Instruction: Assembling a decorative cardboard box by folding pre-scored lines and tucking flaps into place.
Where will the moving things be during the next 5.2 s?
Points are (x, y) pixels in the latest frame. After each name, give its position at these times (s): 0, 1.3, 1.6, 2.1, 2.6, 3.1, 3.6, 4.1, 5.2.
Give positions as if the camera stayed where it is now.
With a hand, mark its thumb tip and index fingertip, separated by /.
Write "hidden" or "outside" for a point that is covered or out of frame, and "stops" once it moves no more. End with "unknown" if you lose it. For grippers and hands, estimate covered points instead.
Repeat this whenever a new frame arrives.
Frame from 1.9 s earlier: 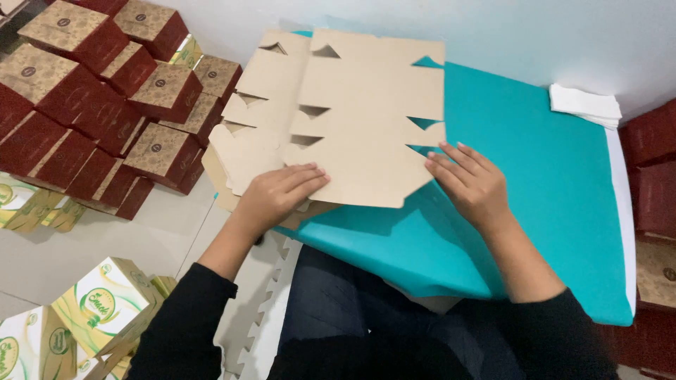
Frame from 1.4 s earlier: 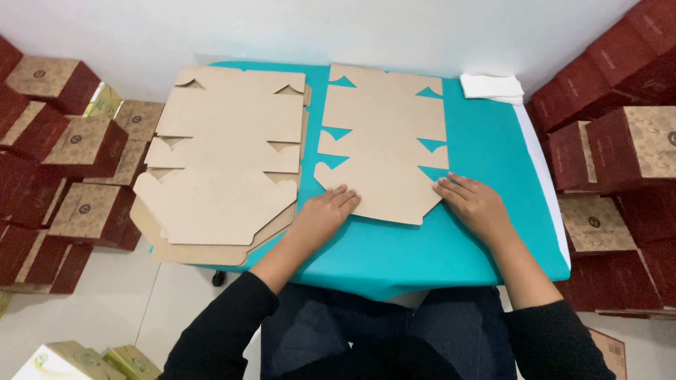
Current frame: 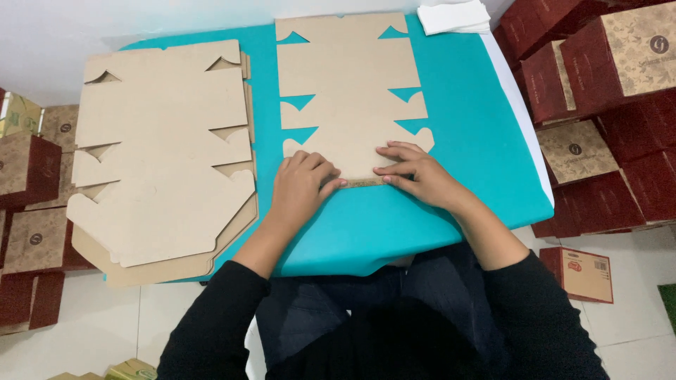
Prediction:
red and tan cardboard box blank: (352, 103) (354, 99) (343, 106) (350, 91) (351, 90) (349, 91) (350, 90) (350, 86) (358, 81)
left hand: (343, 181)/(335, 173) (345, 187)/(340, 185) (327, 194)/(334, 181) (328, 103)/(320, 68) (347, 137)/(326, 94) (348, 142)/(324, 87) (334, 155)/(298, 87) (302, 100)/(286, 59) (316, 99)/(288, 71)
right hand: (384, 180)/(374, 172) (407, 190)/(405, 150) (415, 170)/(412, 161) (387, 90)/(398, 73) (376, 101)/(384, 76) (364, 145)/(383, 75) (402, 147)/(425, 80) (425, 139)/(420, 92) (407, 92)/(418, 109)

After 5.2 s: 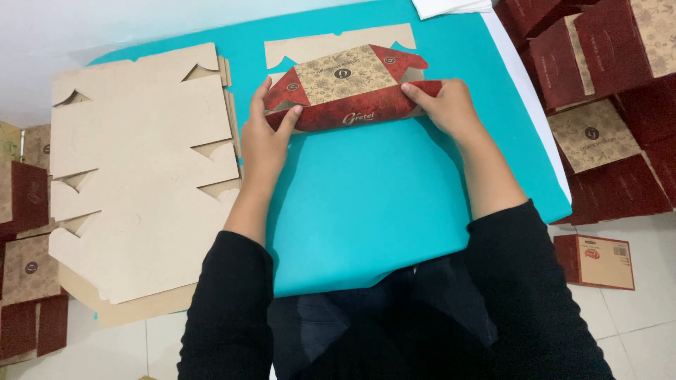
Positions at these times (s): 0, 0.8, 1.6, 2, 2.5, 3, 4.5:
red and tan cardboard box blank: (346, 82) (342, 82) (335, 77) (342, 81) (341, 70) (344, 65) (347, 95)
left hand: (301, 107)/(267, 78) (327, 138)/(327, 117) (339, 151)/(332, 122) (325, 142)/(286, 85) (290, 108)/(287, 90) (288, 101)/(253, 73) (289, 135)/(243, 92)
right hand: (402, 89)/(415, 106) (390, 87)/(395, 62) (399, 108)/(401, 109) (442, 97)/(450, 73) (420, 112)/(419, 74) (408, 101)/(408, 93) (411, 99)/(426, 71)

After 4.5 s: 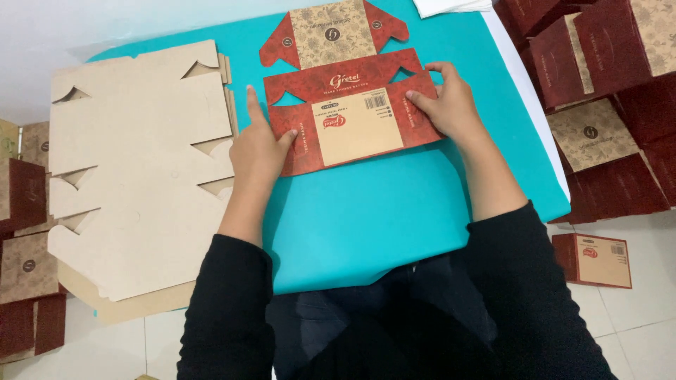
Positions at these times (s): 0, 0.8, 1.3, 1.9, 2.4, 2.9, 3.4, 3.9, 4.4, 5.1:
red and tan cardboard box blank: (349, 93) (347, 91) (348, 90) (347, 88) (348, 75) (414, 128) (384, 120) (389, 111) (388, 108) (389, 102)
left hand: (290, 133)/(244, 89) (334, 162)/(323, 121) (335, 164)/(324, 120) (338, 161)/(327, 137) (337, 141)/(329, 103) (275, 108)/(277, 78) (284, 121)/(262, 76) (287, 145)/(258, 96) (296, 183)/(276, 119) (299, 166)/(289, 148)
right hand: (413, 96)/(428, 69) (346, 165)/(356, 89) (409, 154)/(425, 79) (433, 91)/(442, 81) (430, 94)/(431, 62) (441, 189)/(422, 184) (441, 169)/(468, 120) (433, 144)/(441, 115) (341, 200)/(334, 158) (333, 157)/(335, 140)

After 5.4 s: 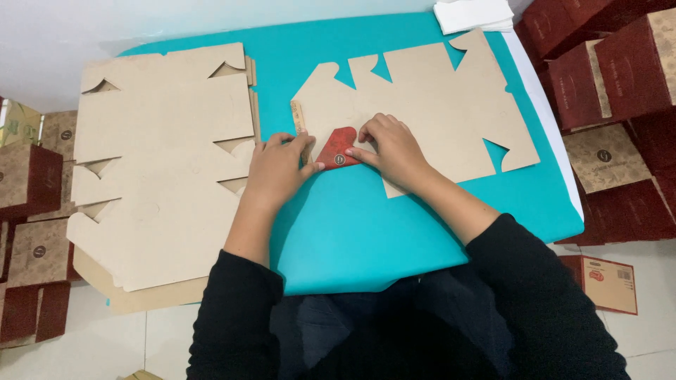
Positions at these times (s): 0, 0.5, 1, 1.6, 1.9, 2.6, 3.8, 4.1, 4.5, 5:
red and tan cardboard box blank: (414, 116) (418, 116) (422, 116) (423, 117) (417, 117) (405, 114) (403, 114) (404, 113) (405, 116) (400, 118)
left hand: (321, 166)/(313, 142) (321, 167)/(311, 140) (318, 173)/(311, 141) (338, 167)/(322, 147) (322, 153)/(311, 154) (333, 155)/(322, 121) (359, 152)/(348, 142) (359, 152)/(350, 142) (377, 162)/(379, 139) (379, 154)/(378, 141)
right hand: (350, 152)/(363, 142) (342, 157)/(353, 136) (338, 165)/(359, 100) (359, 158)/(373, 101) (398, 204)/(386, 128) (387, 161)/(382, 156) (375, 157)/(401, 84) (391, 154)/(417, 83) (397, 147)/(420, 85) (459, 199)/(455, 147)

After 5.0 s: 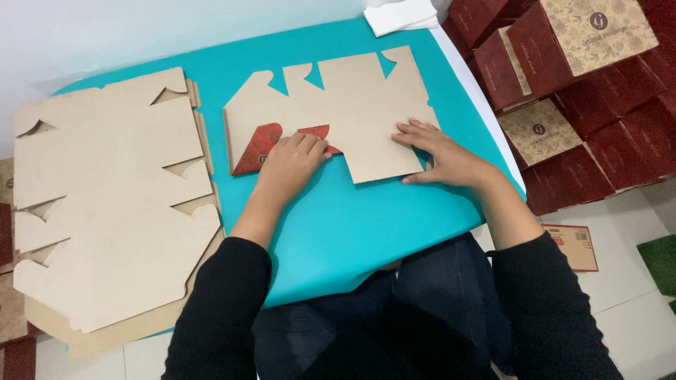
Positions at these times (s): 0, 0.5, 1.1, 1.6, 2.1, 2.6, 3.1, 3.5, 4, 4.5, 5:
red and tan cardboard box blank: (340, 118) (337, 108) (336, 108) (337, 105) (339, 104) (345, 106) (351, 106) (352, 105) (341, 104) stops
left hand: (326, 154)/(324, 142) (337, 161)/(336, 154) (358, 169)/(346, 148) (358, 170)/(346, 145) (362, 171)/(349, 146) (367, 171)/(353, 147) (422, 167)/(406, 138) (422, 167)/(408, 136) (427, 174)/(422, 130) (432, 171)/(420, 133) (432, 169)/(419, 132)
right hand: (406, 185)/(395, 138) (395, 137)/(402, 132) (389, 132)/(402, 106) (369, 148)/(371, 149) (401, 131)/(410, 135) (469, 132)/(457, 117) (465, 142)/(449, 130) (465, 142)/(451, 132) (442, 126)/(452, 126) (440, 140)/(437, 137) (454, 121)/(457, 130)

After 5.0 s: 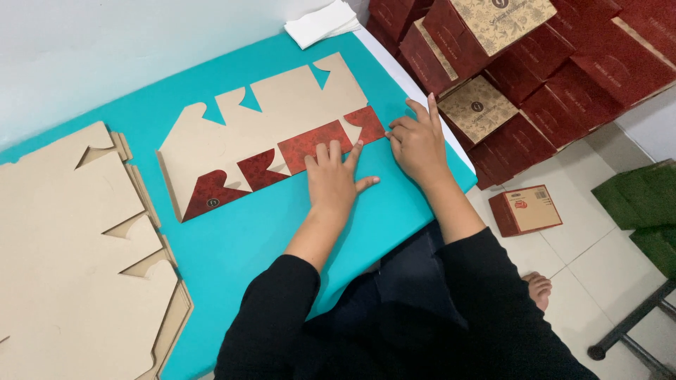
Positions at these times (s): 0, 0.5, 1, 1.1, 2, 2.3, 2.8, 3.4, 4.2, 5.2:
red and tan cardboard box blank: (275, 133) (283, 156) (304, 186) (302, 189) (300, 166) (293, 161) (291, 163) (289, 163) (298, 162) (296, 166)
left hand: (377, 179)/(358, 144) (387, 208)/(370, 169) (377, 291)/(359, 266) (355, 295)/(343, 281) (211, 225)/(181, 186) (214, 242)/(212, 226) (213, 224)/(199, 222) (216, 227)/(205, 212) (245, 220)/(233, 201) (246, 219)/(237, 212)
right hand: (387, 128)/(392, 136) (410, 127)/(403, 126) (376, 204)/(366, 184) (375, 225)/(370, 203) (273, 218)/(278, 176) (252, 227)/(244, 208) (239, 215)/(241, 211) (238, 217)/(236, 216) (300, 172)/(292, 167) (324, 191)/(310, 179)

